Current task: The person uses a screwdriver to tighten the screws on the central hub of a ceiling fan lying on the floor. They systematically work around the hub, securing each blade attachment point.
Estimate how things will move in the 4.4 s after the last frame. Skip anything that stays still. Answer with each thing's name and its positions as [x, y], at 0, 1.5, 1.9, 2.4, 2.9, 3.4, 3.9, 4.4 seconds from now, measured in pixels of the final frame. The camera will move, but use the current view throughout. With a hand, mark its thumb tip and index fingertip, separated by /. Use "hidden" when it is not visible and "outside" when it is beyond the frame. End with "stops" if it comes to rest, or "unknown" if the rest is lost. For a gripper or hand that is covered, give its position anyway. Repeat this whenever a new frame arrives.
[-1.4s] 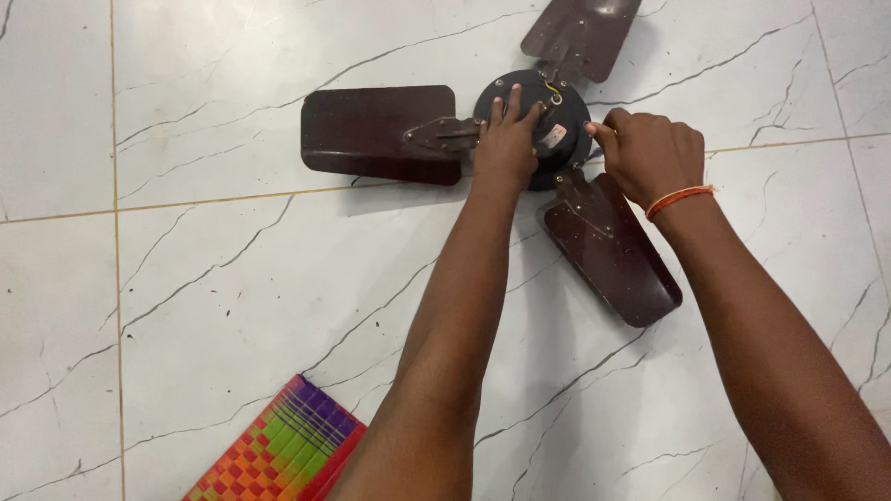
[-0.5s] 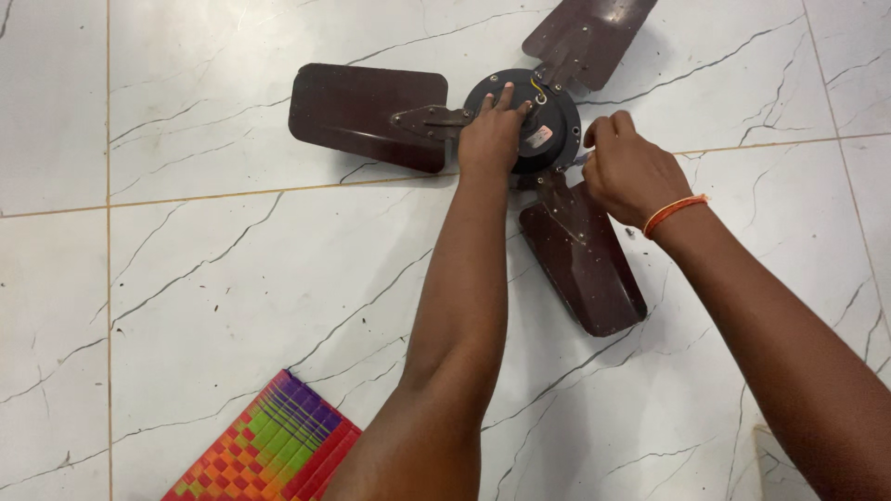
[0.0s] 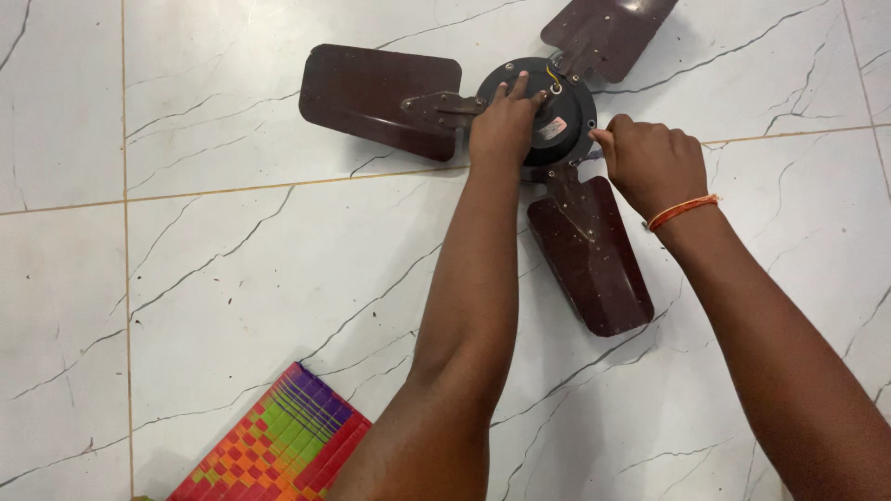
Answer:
left hand: [518, 114]/[546, 93] [520, 111]/[544, 88] [520, 109]/[542, 84] [523, 109]/[546, 87] [524, 128]/[544, 83] [537, 133]/[542, 80] [534, 139]/[540, 87] [519, 121]/[530, 91]
right hand: [599, 137]/[624, 149] [594, 129]/[614, 139] [597, 141]/[609, 127] [595, 146]/[603, 138] [596, 139]/[595, 128] [607, 119]/[604, 105] [602, 125]/[623, 136] [602, 181]/[620, 144]

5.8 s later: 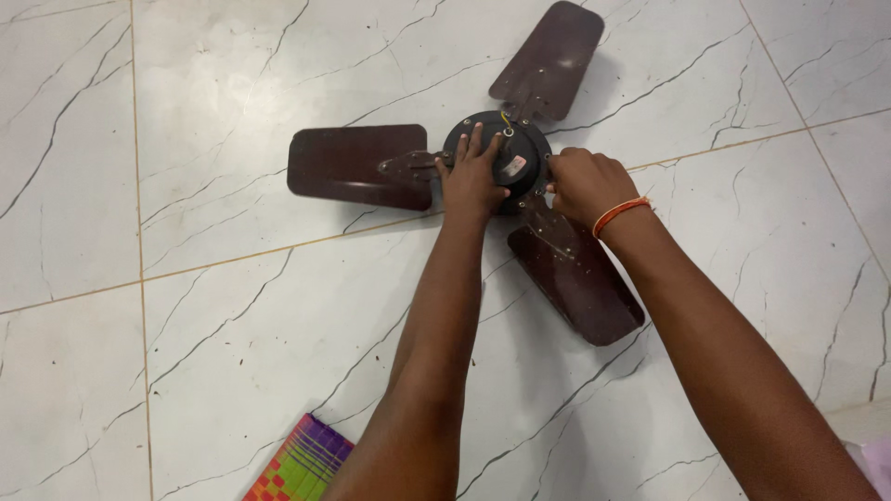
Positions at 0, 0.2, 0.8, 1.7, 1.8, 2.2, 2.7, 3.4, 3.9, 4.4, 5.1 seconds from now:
right hand: [557, 189]/[558, 182] [549, 192]/[554, 188] [537, 182]/[567, 196] [549, 176]/[562, 171] [546, 180]/[553, 171] [535, 178]/[560, 177] [555, 193]/[561, 178] [540, 184]/[564, 175] [541, 188]/[573, 196] [544, 198]/[561, 192] [538, 188]/[563, 192]

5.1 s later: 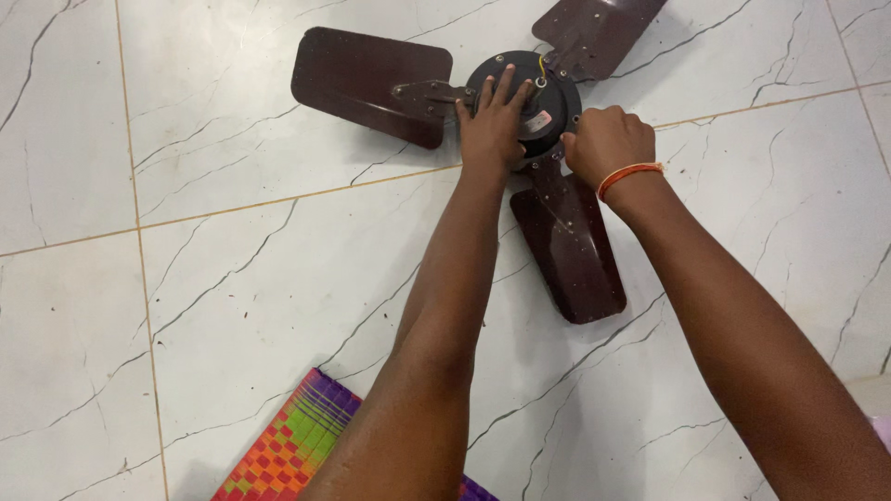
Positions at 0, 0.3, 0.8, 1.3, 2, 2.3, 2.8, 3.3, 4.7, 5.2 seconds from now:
small screwdriver: hidden [589, 153] [603, 126] [569, 149] [578, 158] [574, 155] [570, 155] [569, 150] [559, 146] [618, 145]
right hand: [566, 140]/[592, 145] [594, 145]/[614, 175] [589, 148]/[590, 141] [580, 156]/[578, 144] [589, 165]/[571, 146] [578, 161]/[579, 150] [582, 161]/[576, 148] [580, 161]/[569, 151] [567, 163]/[572, 152] [612, 161]/[611, 147]

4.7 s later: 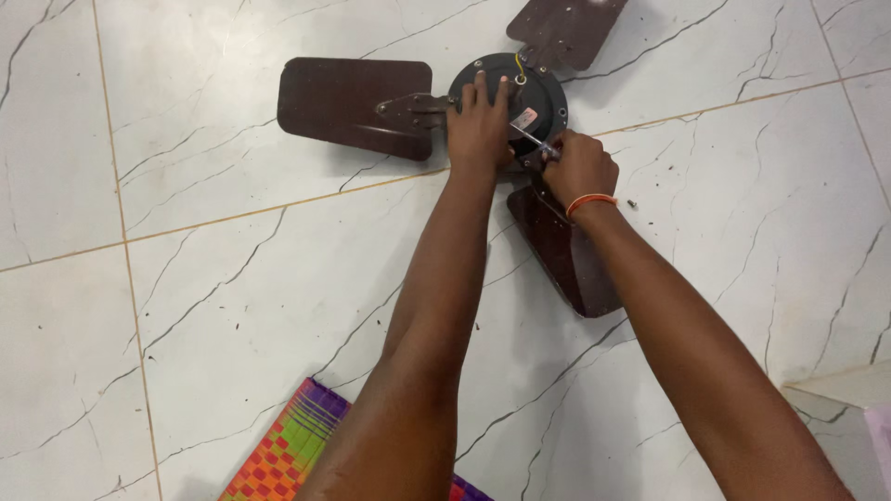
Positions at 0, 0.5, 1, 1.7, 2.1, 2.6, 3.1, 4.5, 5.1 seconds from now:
small screwdriver: [544, 146] [602, 146] [584, 155] [575, 148] hidden hidden hidden [563, 152] [559, 154]
right hand: [552, 163]/[557, 151] [596, 161]/[596, 147] [587, 165]/[585, 154] [603, 146]/[577, 149] [581, 146]/[571, 147] [581, 165]/[572, 152] [566, 156]/[579, 160] [567, 149]/[575, 151] [574, 167]/[573, 158]

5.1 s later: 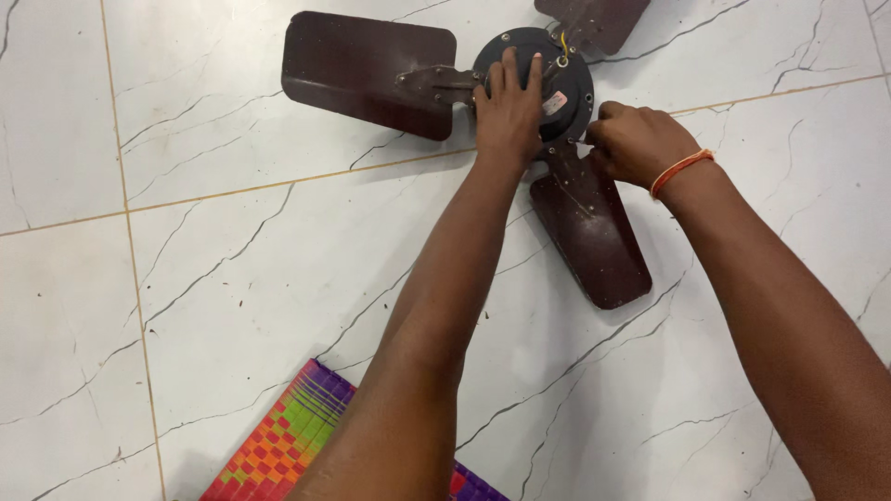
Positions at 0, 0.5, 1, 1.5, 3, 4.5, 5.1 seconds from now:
small screwdriver: [585, 142] [592, 140] [596, 141] [600, 143] [618, 136] [635, 125] [606, 130]
left hand: [523, 127]/[534, 52] [527, 136]/[548, 69] [532, 138]/[548, 72] [534, 139]/[548, 69] [534, 155]/[519, 73] [532, 146]/[523, 71] [525, 147]/[537, 70]
right hand: [599, 156]/[599, 147] [601, 143]/[596, 140] [585, 141]/[598, 141] [604, 127]/[598, 141] [611, 145]/[619, 133] [604, 138]/[608, 141] [577, 145]/[585, 151]

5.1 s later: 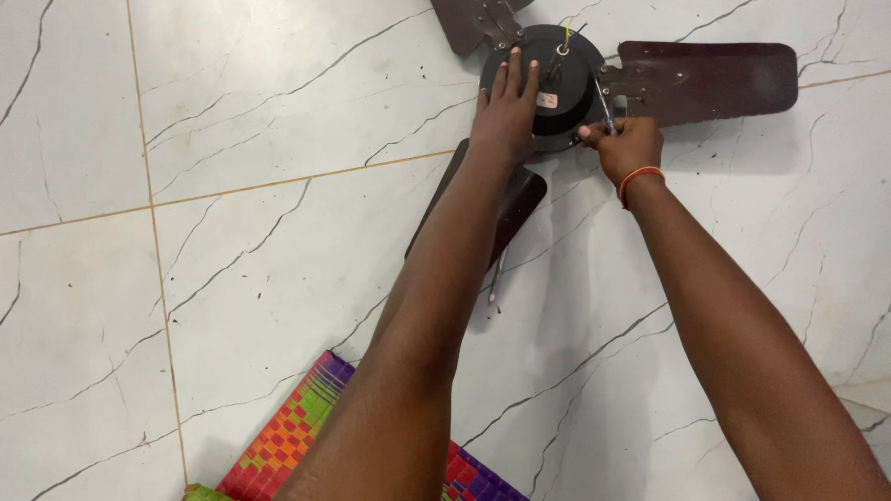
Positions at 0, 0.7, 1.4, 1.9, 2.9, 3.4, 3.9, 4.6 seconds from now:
small screwdriver: [607, 117] [622, 132] [606, 156] [595, 157] [600, 156] [620, 147] [615, 151] [597, 145]
left hand: [526, 137]/[536, 59] [526, 142]/[533, 60] [568, 140]/[538, 57] [562, 144]/[544, 53] [566, 135]/[540, 40] [555, 114]/[533, 37] [559, 123]/[534, 43] [562, 117]/[538, 39]
right hand: [578, 132]/[586, 138] [597, 139]/[600, 150] [598, 176]/[604, 158] [592, 177]/[598, 158] [597, 168]/[606, 137] [618, 155]/[619, 142] [613, 158]/[612, 145] [610, 157]/[602, 148]

